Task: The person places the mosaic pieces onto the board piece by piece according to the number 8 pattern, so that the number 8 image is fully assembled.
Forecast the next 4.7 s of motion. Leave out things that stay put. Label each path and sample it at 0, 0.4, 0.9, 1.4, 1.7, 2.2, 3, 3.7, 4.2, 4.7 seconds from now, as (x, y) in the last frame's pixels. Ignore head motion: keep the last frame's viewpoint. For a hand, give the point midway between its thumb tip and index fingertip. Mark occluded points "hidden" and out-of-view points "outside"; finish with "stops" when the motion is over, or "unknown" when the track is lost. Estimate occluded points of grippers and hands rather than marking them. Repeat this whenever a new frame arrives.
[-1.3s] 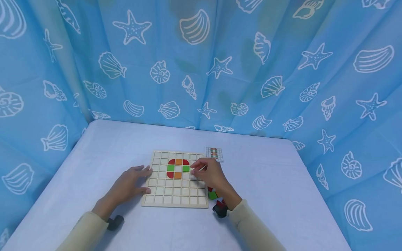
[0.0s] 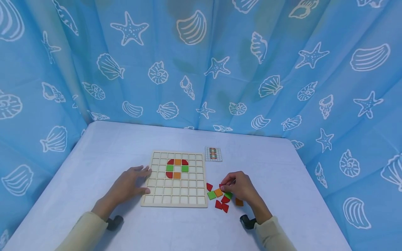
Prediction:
red quarter-circle tile: (222, 187) (222, 182) (218, 176) (214, 178) (214, 179) (205, 174) (186, 175) stops
right hand: (223, 184) (225, 177) (217, 172) (216, 176) (215, 175) (208, 170) (189, 171) (189, 171) (204, 168) (210, 182)

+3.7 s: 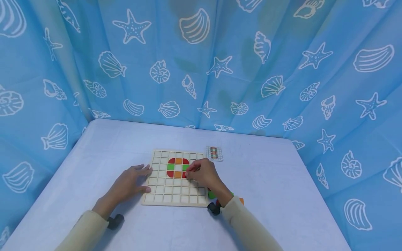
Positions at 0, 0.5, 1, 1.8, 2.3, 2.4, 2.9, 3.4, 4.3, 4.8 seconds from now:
red quarter-circle tile: (210, 186) (210, 186) (209, 185) (212, 183) (209, 181) (206, 180) (187, 181) (172, 181) stops
right hand: (190, 170) (205, 167) (211, 181) (215, 182) (209, 176) (208, 175) (191, 177) (178, 177) (174, 179) (186, 176)

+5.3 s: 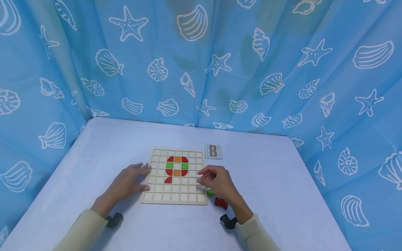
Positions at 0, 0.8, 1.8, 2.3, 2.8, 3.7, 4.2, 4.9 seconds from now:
orange square tile: hidden (217, 189) (206, 178) (189, 176) (179, 181) stops
right hand: (201, 175) (219, 185) (209, 176) (194, 172) (183, 176) (181, 176) (198, 172) (221, 181)

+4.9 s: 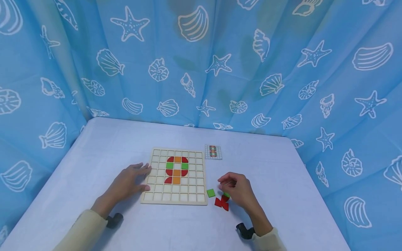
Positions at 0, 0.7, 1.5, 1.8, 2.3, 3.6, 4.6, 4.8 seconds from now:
red quarter-circle tile: (224, 199) (222, 195) (223, 181) (221, 182) (220, 184) (187, 180) stops
right hand: (221, 182) (224, 191) (223, 180) (220, 181) (222, 181) (190, 176) (193, 175) (200, 174)

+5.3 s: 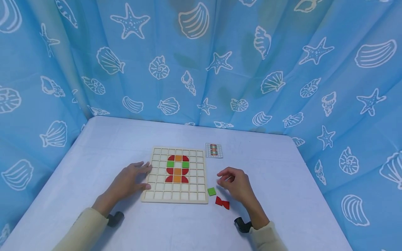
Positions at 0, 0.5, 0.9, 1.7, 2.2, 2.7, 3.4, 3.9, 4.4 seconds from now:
green square tile: (230, 186) (230, 185) (230, 186) (222, 185) (206, 183) (189, 186) (171, 186) stops
right hand: (220, 177) (230, 183) (231, 184) (224, 181) (210, 179) (193, 180) (175, 181) stops

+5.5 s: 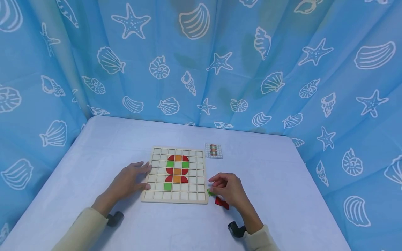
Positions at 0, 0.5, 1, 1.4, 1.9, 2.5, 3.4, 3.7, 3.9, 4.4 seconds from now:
green square tile: (212, 192) (211, 192) (208, 186) (195, 187) (185, 186) stops
red quarter-circle tile: (219, 201) (219, 201) (219, 201) (219, 201) (219, 201) (219, 201) (219, 201) (219, 201) (219, 199) (224, 188)
right hand: (212, 183) (214, 188) (212, 182) (199, 181) (189, 182) (189, 185) (216, 184) (217, 192) (217, 195) (221, 186)

